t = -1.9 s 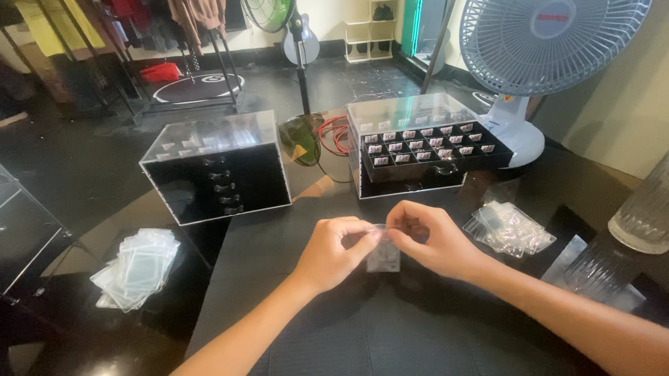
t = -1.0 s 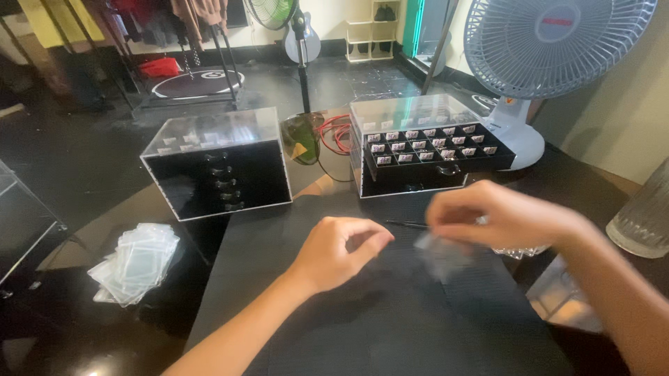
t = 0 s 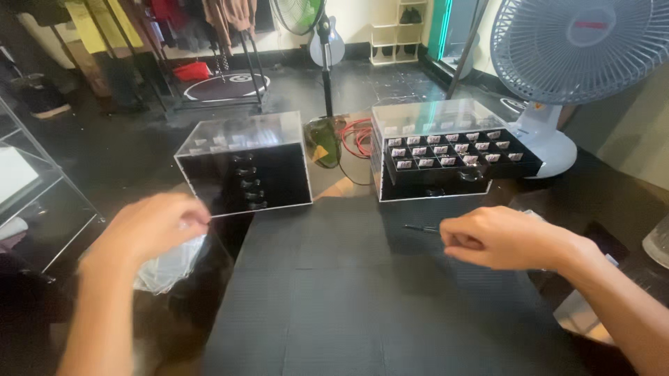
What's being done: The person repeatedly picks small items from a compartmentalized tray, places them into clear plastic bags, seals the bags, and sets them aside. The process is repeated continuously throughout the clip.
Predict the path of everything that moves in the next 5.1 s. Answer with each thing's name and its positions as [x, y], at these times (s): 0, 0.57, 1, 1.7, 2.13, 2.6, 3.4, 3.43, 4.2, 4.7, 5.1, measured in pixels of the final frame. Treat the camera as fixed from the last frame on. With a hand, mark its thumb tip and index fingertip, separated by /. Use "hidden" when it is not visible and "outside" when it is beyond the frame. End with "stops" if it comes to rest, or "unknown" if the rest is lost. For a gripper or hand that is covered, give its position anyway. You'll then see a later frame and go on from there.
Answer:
small clear zip bag: hidden [170, 232] [394, 250] [397, 261] [400, 253] [410, 244] [387, 226] stops
metal tweezers: [426, 229] [426, 229] hidden hidden hidden hidden [445, 228] [446, 228] [535, 135] [530, 142] [532, 143]
left hand: [199, 230]/[206, 226] [176, 228]/[181, 226] [407, 231]/[409, 209] [408, 239]/[398, 236] [412, 237]/[400, 237] [417, 264]/[422, 223] [403, 239]/[398, 209] [403, 238]/[397, 210] [401, 237]/[390, 217] [404, 239]/[392, 216] [405, 240]/[395, 213]
right hand: [448, 253]/[463, 256] [435, 259]/[442, 260] [417, 238]/[404, 241] [410, 248]/[410, 253] [411, 248]/[407, 246] [410, 247]/[413, 248] [442, 232]/[444, 228] [443, 232]/[444, 228] [524, 138]/[530, 133] [507, 143]/[510, 137] [512, 141]/[518, 138]

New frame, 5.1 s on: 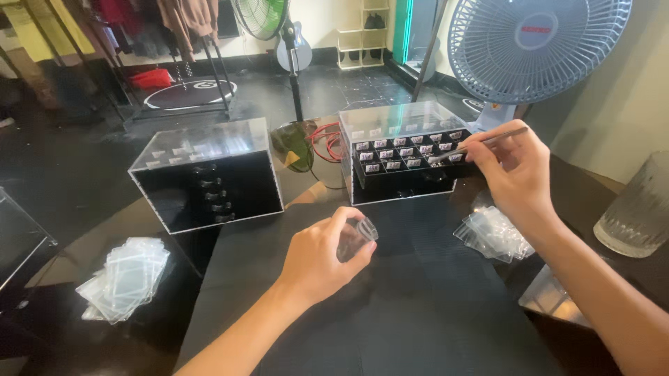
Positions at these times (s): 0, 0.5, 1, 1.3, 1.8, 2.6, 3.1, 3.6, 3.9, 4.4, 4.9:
small clear zip bag: [356, 237] [365, 239] [357, 246] [373, 257] [379, 263] [483, 222] hidden hidden hidden hidden hidden
small clear zip bag: hidden hidden hidden hidden hidden hidden hidden [125, 266] [154, 253] [367, 275] [366, 268]
metal tweezers: [483, 145] [415, 200] [401, 239] hidden hidden [402, 244] [402, 244] [402, 244] [402, 244] hidden hidden
left hand: [372, 247]/[362, 220] [382, 253]/[370, 222] [364, 235]/[374, 228] [378, 247]/[378, 244] [376, 242]/[379, 258] [370, 254]/[368, 264] [152, 241]/[153, 253] [135, 271]/[118, 272] [195, 248]/[205, 252] [390, 272]/[382, 241] [378, 247]/[368, 249]
right hand: [467, 144]/[472, 141] [413, 198]/[405, 192] [397, 246]/[401, 241] [381, 237]/[374, 233] [380, 247]/[381, 249] [490, 214]/[487, 216] [416, 254]/[405, 244] [404, 251]/[399, 252] [392, 259]/[388, 266] [383, 245]/[379, 247] [378, 253]/[378, 256]

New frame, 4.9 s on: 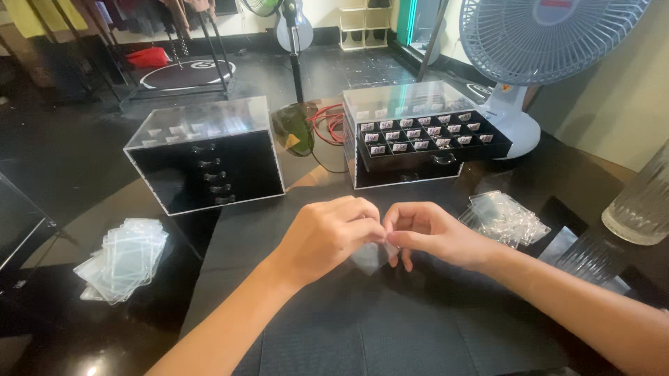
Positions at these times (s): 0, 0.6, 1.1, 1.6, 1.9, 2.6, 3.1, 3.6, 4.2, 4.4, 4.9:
small clear zip bag: [371, 254] [375, 254] [382, 234] [360, 219] [358, 217] [366, 225] [370, 227] [371, 229] [370, 227] [367, 221] [368, 235]
metal tweezers: hidden hidden hidden [406, 228] [402, 231] [493, 121] [488, 126] [490, 126] [499, 124] [479, 146] [431, 184]
tiny silver jewelry piece: hidden hidden hidden hidden hidden hidden hidden hidden [451, 145] [424, 171] [402, 207]
left hand: [385, 232]/[375, 235] [393, 233]/[379, 235] [389, 246]/[394, 213] [372, 226]/[371, 198] [371, 223]/[370, 197] [381, 227]/[379, 207] [383, 233]/[382, 210] [385, 235]/[383, 212] [383, 234]/[382, 208] [382, 231]/[379, 204] [388, 237]/[369, 219]
right hand: [384, 238]/[383, 241] [386, 233]/[380, 220] [386, 233]/[389, 238] [410, 227]/[412, 223] [408, 234]/[414, 233] [473, 131]/[502, 129] [462, 132]/[481, 124] [463, 130]/[480, 126] [470, 125]/[489, 124] [447, 145]/[467, 147] [424, 188]/[419, 191]

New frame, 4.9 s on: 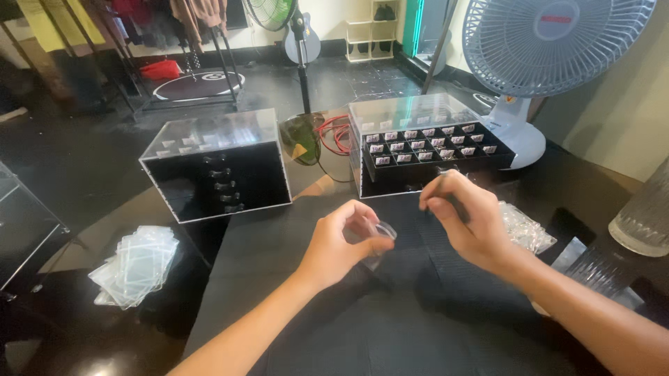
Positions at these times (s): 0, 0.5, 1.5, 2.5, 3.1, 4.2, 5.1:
small clear zip bag: [374, 241] [384, 242] [390, 242] [495, 217] hidden hidden hidden
small clear zip bag: hidden hidden hidden hidden hidden [287, 235] [380, 250]
metal tweezers: [435, 192] [415, 233] hidden [421, 238] [421, 238] hidden hidden
tiny silver jewelry piece: [407, 215] [388, 247] [390, 252] hidden hidden hidden hidden
left hand: [393, 243]/[375, 226] [385, 224]/[389, 223] [382, 224]/[382, 225] [389, 250]/[391, 253] [148, 260]/[155, 239] [287, 237]/[296, 202] [384, 230]/[383, 230]
right hand: [428, 196]/[424, 199] [404, 219]/[400, 219] [399, 222]/[394, 223] [489, 217]/[490, 203] [429, 246]/[446, 245] [398, 246]/[401, 256] [390, 239]/[390, 246]

